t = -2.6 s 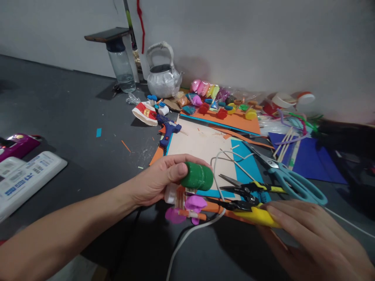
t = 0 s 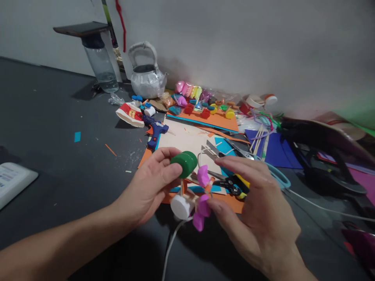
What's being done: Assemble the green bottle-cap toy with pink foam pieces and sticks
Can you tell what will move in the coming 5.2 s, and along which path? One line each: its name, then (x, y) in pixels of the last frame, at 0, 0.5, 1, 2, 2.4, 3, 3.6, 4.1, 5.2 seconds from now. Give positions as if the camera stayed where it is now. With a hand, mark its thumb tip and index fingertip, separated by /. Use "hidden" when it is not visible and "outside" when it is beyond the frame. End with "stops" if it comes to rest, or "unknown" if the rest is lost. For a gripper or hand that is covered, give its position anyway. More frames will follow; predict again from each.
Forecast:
bottle-cap toy with green and white wheels and pink foam pieces: (190, 190) (191, 196) (192, 198) (191, 202) (191, 203) (195, 182) (189, 172) (185, 172) (184, 171)
left hand: (188, 163)/(180, 155) (191, 166)/(195, 160) (192, 171)/(196, 163) (194, 169)/(198, 168) (193, 170)/(198, 169) (189, 164)/(194, 154) (187, 178)/(187, 164) (186, 174)/(186, 170) (182, 170)/(183, 169)
right hand: (208, 193)/(218, 165) (209, 188)/(210, 197) (209, 188)/(212, 203) (211, 194)/(208, 193) (212, 192)/(207, 187) (211, 173)/(206, 174) (205, 170)/(202, 162) (188, 176)/(188, 171) (188, 172)/(183, 166)

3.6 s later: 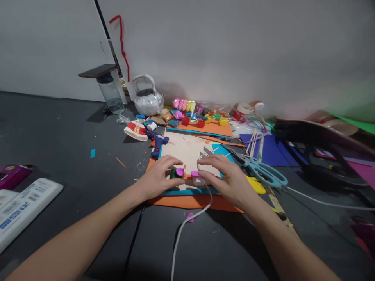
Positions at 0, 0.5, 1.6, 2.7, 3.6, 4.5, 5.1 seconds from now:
left hand: (185, 180)/(185, 168) (185, 177)/(185, 173) (181, 173)/(182, 173) (180, 176)/(185, 172) (179, 168)/(181, 171) (177, 167)/(179, 168) (177, 171)/(181, 172)
right hand: (199, 171)/(197, 165) (187, 178)/(186, 175) (186, 175)/(182, 170) stops

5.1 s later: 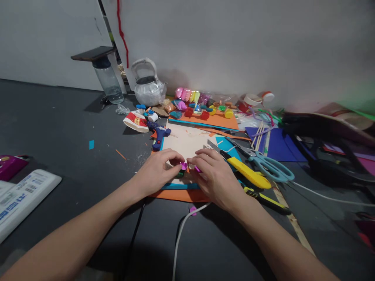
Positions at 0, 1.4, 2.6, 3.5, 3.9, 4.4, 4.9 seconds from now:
left hand: (181, 164)/(185, 165) (183, 169)/(187, 165) (184, 169)/(189, 165) (183, 175)/(187, 164) stops
right hand: (191, 169)/(187, 166) (190, 169)/(187, 165) (192, 168)/(186, 166) (193, 169)/(187, 158) (191, 170)/(186, 163) (194, 171)/(190, 172) (194, 174)/(191, 169)

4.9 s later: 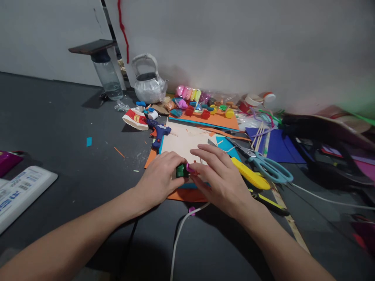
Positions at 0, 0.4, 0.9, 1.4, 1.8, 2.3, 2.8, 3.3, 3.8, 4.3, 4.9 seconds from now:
bottle-cap toy with green and white wheels and pink foam pieces: (188, 170) (195, 174) (195, 176) (193, 174) stops
left hand: (185, 175)/(187, 168) (187, 177)/(192, 169) (189, 180)/(194, 170) (189, 179)/(191, 170) (186, 165)/(186, 167) (190, 169)/(190, 172) (188, 168)/(192, 171) (186, 166)/(191, 169) (188, 167)/(192, 169) (190, 166)/(191, 167) (191, 162)/(189, 170)
right hand: (195, 174)/(192, 169) (199, 171)/(197, 167) (199, 171)/(198, 175) (197, 177)/(196, 172) (194, 175)/(192, 173) (195, 172)/(192, 174) (196, 173)/(190, 173) (194, 172)/(191, 174) (194, 171)/(192, 173) (193, 177)/(192, 167) (192, 174)/(192, 169)

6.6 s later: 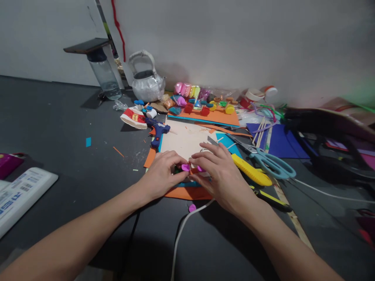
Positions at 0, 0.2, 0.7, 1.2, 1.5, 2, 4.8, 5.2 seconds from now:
bottle-cap toy with green and white wheels and pink foam pieces: (189, 169) (189, 169) (189, 170) (193, 171) (194, 171) (193, 171) (191, 152) (186, 151)
left hand: (189, 170)/(190, 170) (190, 171)/(190, 170) (186, 178)/(188, 167) (190, 166)/(190, 167) (192, 171)/(193, 168) (191, 169)/(193, 170) (188, 176)/(178, 158) (193, 184)/(176, 158)
right hand: (191, 171)/(189, 166) (191, 170)/(190, 167) (193, 171)/(188, 164) (198, 172)/(196, 169) (197, 172)/(197, 172) (196, 172)/(195, 171) (214, 199)/(203, 190) (206, 178)/(199, 169)

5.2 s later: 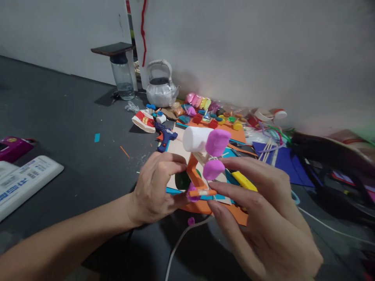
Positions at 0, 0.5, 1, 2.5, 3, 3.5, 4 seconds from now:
bottle-cap toy with green and white wheels and pink foam pieces: (199, 166) (203, 180) (191, 170) (190, 169) (190, 173) stops
left hand: (202, 200)/(189, 172) (193, 176)/(211, 179) (200, 177)/(208, 177) (203, 179)/(201, 172) (207, 186)/(211, 178) (205, 187)/(213, 182) (202, 187)/(208, 179)
right hand: (217, 197)/(213, 188) (223, 180)/(222, 183) (206, 197)/(217, 181) (210, 178)/(213, 192) (206, 185)/(208, 193) (208, 183)/(212, 193) (206, 183)/(206, 191)

